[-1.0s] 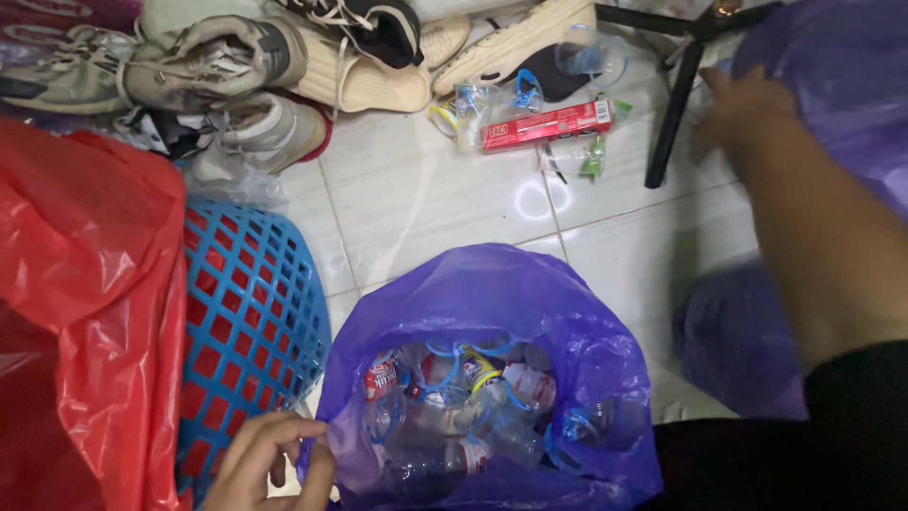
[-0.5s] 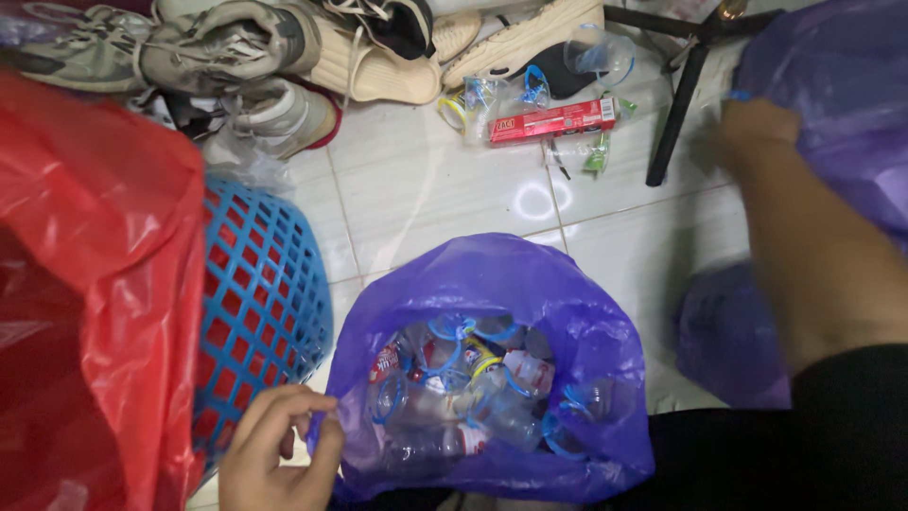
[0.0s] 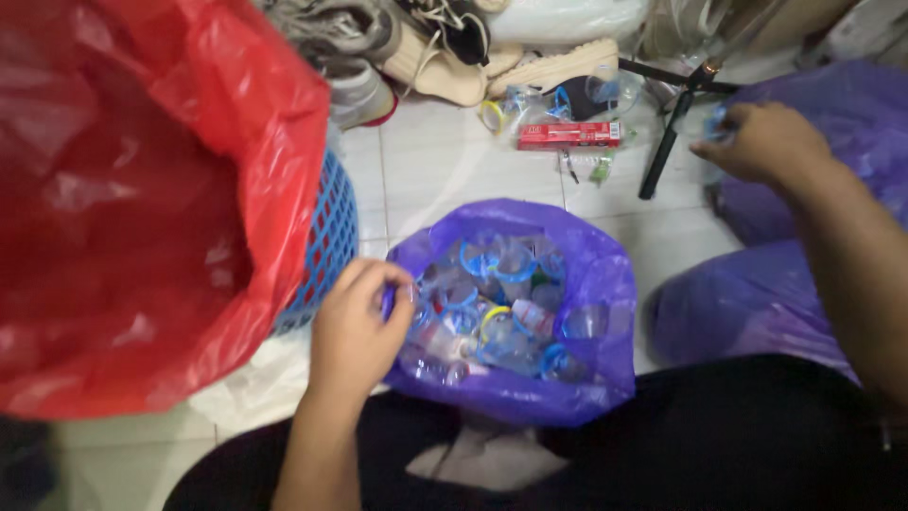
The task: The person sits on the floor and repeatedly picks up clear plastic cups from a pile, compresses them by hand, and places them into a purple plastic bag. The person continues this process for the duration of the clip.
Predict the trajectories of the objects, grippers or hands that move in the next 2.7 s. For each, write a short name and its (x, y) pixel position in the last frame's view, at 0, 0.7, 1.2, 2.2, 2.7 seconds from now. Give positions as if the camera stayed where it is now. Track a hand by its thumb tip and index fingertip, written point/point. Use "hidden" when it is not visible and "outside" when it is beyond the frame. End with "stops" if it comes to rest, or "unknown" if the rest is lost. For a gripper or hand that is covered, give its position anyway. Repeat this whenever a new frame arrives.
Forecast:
clear plastic cup with blue rim: (718, 131) (525, 313) (530, 324) (538, 279) (511, 285)
clear plastic cup with blue rim: hidden hidden (432, 265) (484, 288) (490, 300)
left hand: (405, 290)/(402, 279) (463, 310)/(461, 279) (470, 283)/(445, 261) (453, 277)/(465, 271) (468, 278)/(480, 271)
right hand: (693, 150)/(725, 129) (527, 341)/(550, 313) (532, 353)/(555, 323) (543, 296)/(552, 225) (525, 307)/(525, 244)

